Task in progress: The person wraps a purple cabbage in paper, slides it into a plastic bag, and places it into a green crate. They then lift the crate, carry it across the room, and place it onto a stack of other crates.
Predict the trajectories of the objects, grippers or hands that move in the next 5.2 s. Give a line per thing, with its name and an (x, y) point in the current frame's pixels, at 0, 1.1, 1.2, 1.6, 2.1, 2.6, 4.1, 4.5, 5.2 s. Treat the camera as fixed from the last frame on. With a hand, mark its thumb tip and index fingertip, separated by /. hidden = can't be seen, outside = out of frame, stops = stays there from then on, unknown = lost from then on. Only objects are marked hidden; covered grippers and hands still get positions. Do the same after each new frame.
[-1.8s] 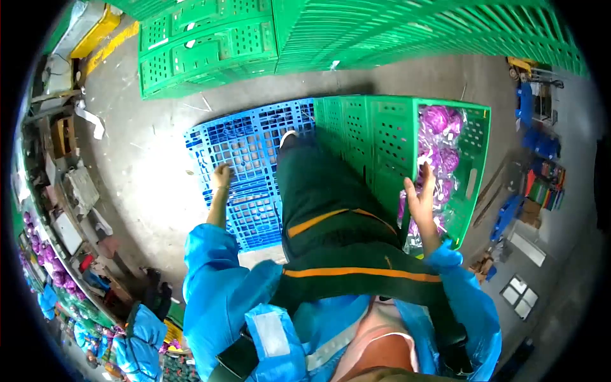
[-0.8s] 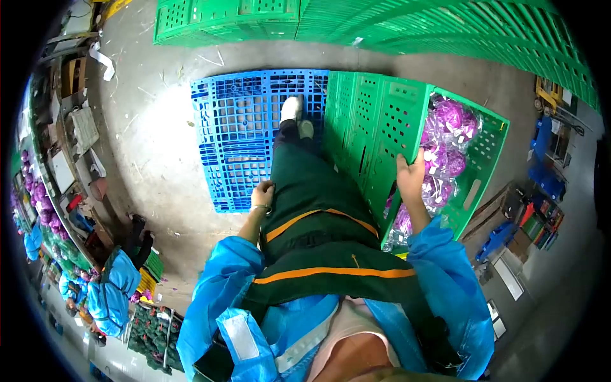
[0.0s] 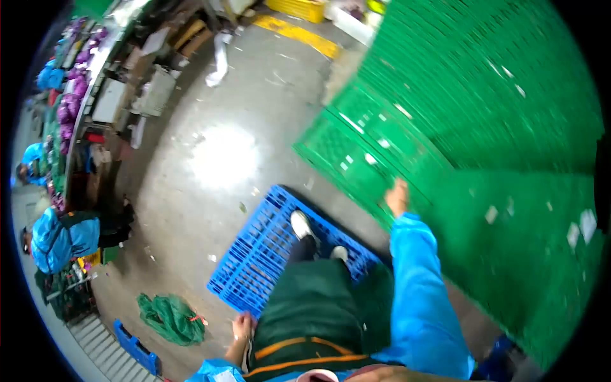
green folding crate: (372, 148) (117, 85) (116, 62) (124, 4) outside outside outside outside outside
left hand: (248, 314)/(252, 319) (101, 139)/(107, 118) (118, 98)/(121, 75) (140, 11)/(140, 3) outside outside outside outside (74, 61)/(62, 66)
right hand: (391, 192)/(397, 180) (252, 115)/(268, 70) (217, 80)/(230, 37) (157, 10)/outside outside outside outside outside outside

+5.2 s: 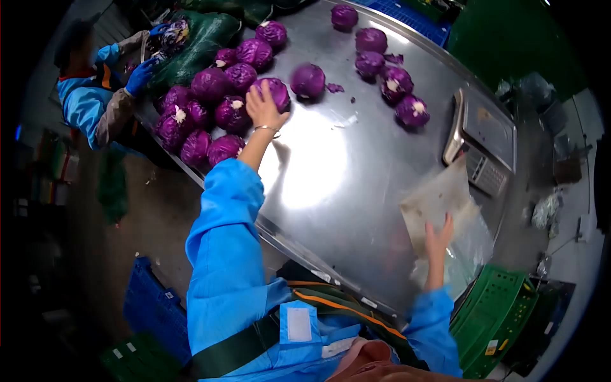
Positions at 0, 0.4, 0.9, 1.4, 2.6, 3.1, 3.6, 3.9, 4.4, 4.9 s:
purple cabbage: (271, 95) (270, 92) (414, 199) (405, 224) (426, 207) (436, 217) (424, 293) (411, 293) (409, 247) (410, 256)
translucent wrapping sheet: (439, 205) (416, 196) (386, 198) (404, 190) (412, 214) (427, 230) (413, 292) (405, 289) (390, 247) (392, 250)
clear plastic bag: hidden hidden hidden hidden (379, 223) (388, 200) (396, 195) (402, 209) (408, 187) (418, 200)
left hand: (285, 114)/(264, 82) (281, 105)/(269, 78) (406, 216)/(424, 183) (400, 213)/(382, 194) (391, 239)/(391, 219) (386, 241)/(392, 223) (380, 242)/(387, 226) (378, 234)/(384, 228) (385, 228)/(372, 208) (390, 242)/(378, 233)
right hand: (427, 226)/(447, 216) (368, 212)/(377, 203) (424, 203)/(426, 202) (427, 206)/(438, 197) (431, 182)/(429, 177) (450, 202)/(439, 201) (434, 260)/(425, 262) (427, 261)/(419, 263) (424, 222)/(436, 197) (430, 247)/(426, 242)

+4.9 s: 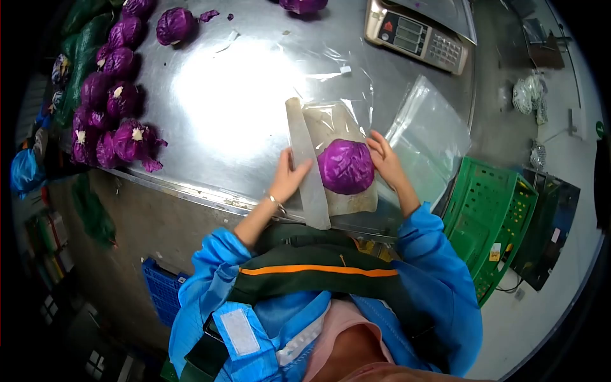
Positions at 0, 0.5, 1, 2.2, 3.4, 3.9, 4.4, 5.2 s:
purple cabbage: (346, 167) (327, 190) (310, 192) (311, 186) (354, 161) (335, 114) (326, 136) (337, 159)
translucent wrapping sheet: (329, 162) (322, 161) (329, 153) (319, 158) (348, 159) (333, 152) (330, 183) (341, 167)
clear plastic bag: (334, 95) (341, 113) (344, 126) (326, 142) (347, 152) (337, 131) (328, 170) (334, 173)
left hand: (309, 159)/(296, 150) (309, 158)/(312, 143) (300, 170)/(304, 162) (277, 182)/(271, 154) (309, 133)/(337, 116) (291, 110)/(302, 96) (282, 122)/(294, 108) (316, 149)/(323, 136)
right hand: (371, 149)/(366, 143) (364, 189)/(363, 186) (317, 211)/(367, 179) (343, 205)/(355, 187) (406, 162)/(403, 142) (390, 150)/(384, 135) (391, 170)/(379, 161) (351, 241)/(337, 226)

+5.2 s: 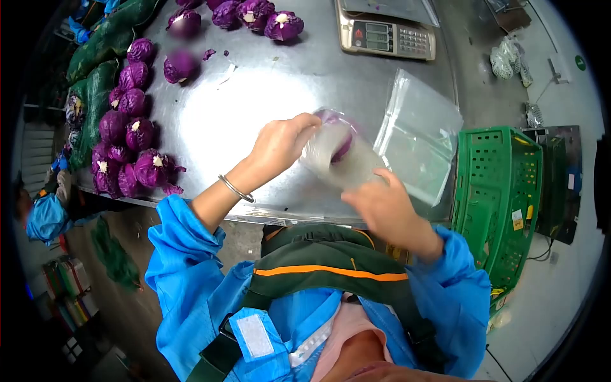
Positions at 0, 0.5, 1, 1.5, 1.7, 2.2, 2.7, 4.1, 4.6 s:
purple cabbage: (332, 137) (321, 169) (309, 196) (313, 196) (312, 205) (313, 217) (303, 216) (303, 192) (301, 189)
translucent wrapping sheet: (346, 160) (405, 81) (366, 115) stops
clear plastic bag: (332, 148) (336, 181) (324, 210) (329, 208) (330, 214) (325, 217) (318, 223) (299, 209) (301, 202)
left hand: (314, 131)/(318, 121) (303, 160)/(309, 155) (305, 222)/(291, 231) (293, 226)/(292, 237) (289, 231)/(291, 240) (288, 238)/(293, 243) (289, 240)/(293, 244) (266, 180)/(266, 182) (257, 177)/(256, 180)
right hand: (360, 207)/(344, 193) (457, 172)/(454, 145) (367, 233)/(348, 222) (295, 245)/(297, 238) (289, 258)/(295, 256) (293, 255)/(296, 251) (342, 268)/(341, 259) (392, 269)/(392, 270) (335, 205)/(343, 200)

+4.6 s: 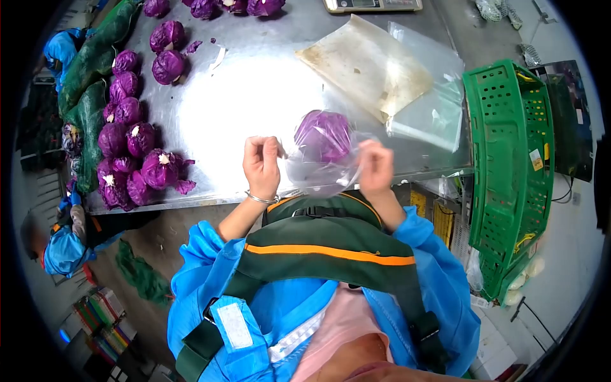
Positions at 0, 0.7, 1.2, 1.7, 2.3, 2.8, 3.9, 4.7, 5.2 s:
purple cabbage: (324, 137) (313, 167) (499, 133) (518, 105) (523, 100) stops
translucent wrapping sheet: (365, 67) (365, 67) (371, 68) (326, 104) (330, 95) (330, 95) (330, 95) (325, 93) (353, 96)
clear plastic bag: (323, 158) (317, 169) (483, 159) (515, 110) hidden hidden hidden hidden (523, 99)
purple cabbage: (265, 6) (265, 6) (265, 6) (265, 6) outside outside outside (329, 89) (358, 120)
purple cabbage: (234, 4) (234, 4) (234, 4) (234, 4) (234, 4) outside (237, 26) (248, 23) (248, 23)
left hand: (272, 140)/(271, 144) (296, 167)/(303, 140) (394, 86)/(366, 43) (317, 103)/(292, 77) (278, 0)/outside outside (252, 26)/(222, 15) (281, 111)/(291, 113) (367, 129)/(339, 98)
right hand: (359, 156)/(366, 148) (324, 168)/(326, 135) (514, 125)/(496, 105) (528, 114)/(521, 110) (379, 66)/(388, 46) outside outside (332, 113)/(325, 76) (360, 99)/(372, 88)

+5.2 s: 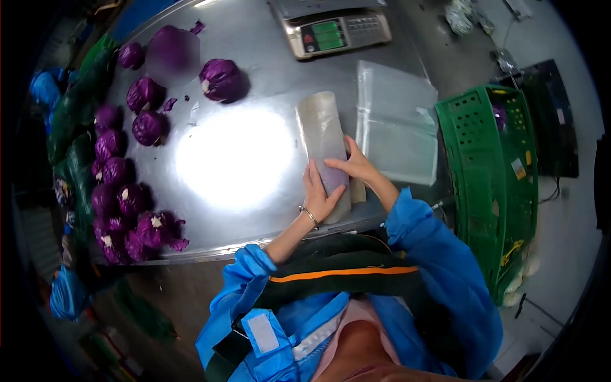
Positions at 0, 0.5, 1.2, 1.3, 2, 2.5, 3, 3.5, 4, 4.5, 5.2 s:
translucent wrapping sheet: (325, 153) (414, 227) (375, 217) (358, 206) (326, 174) (323, 173) (328, 135) (412, 80) (351, 130) stops
purple cabbage: (331, 178) (419, 249) (388, 248) (370, 206) (328, 188) (325, 191) (291, 145) (295, 162) (290, 172) (274, 184) (273, 179)
clear plastic bag: (396, 122) (397, 123) (343, 136) (336, 132) (318, 133) (317, 169) (307, 147) (298, 167) (300, 187) (293, 200) (292, 195)
left hand: (340, 186)/(311, 159) (386, 155)/(389, 148) (333, 179)/(344, 160) (340, 179)/(352, 159) (297, 196)/(293, 189) (303, 221)/(301, 209) (256, 134)/(258, 130) (276, 183)/(252, 160) (283, 216)/(281, 227) (273, 219)/(275, 227) (268, 215)/(270, 222)
right hand: (331, 159)/(343, 141) (442, 242)/(432, 237) (388, 227)/(388, 201) (362, 203)/(384, 175) (362, 200)/(359, 181) (354, 213)/(353, 215) (369, 125)/(361, 140) (534, 174)/(539, 155) (294, 235)/(287, 229) (482, 320)/(480, 324) (374, 280)/(371, 278)

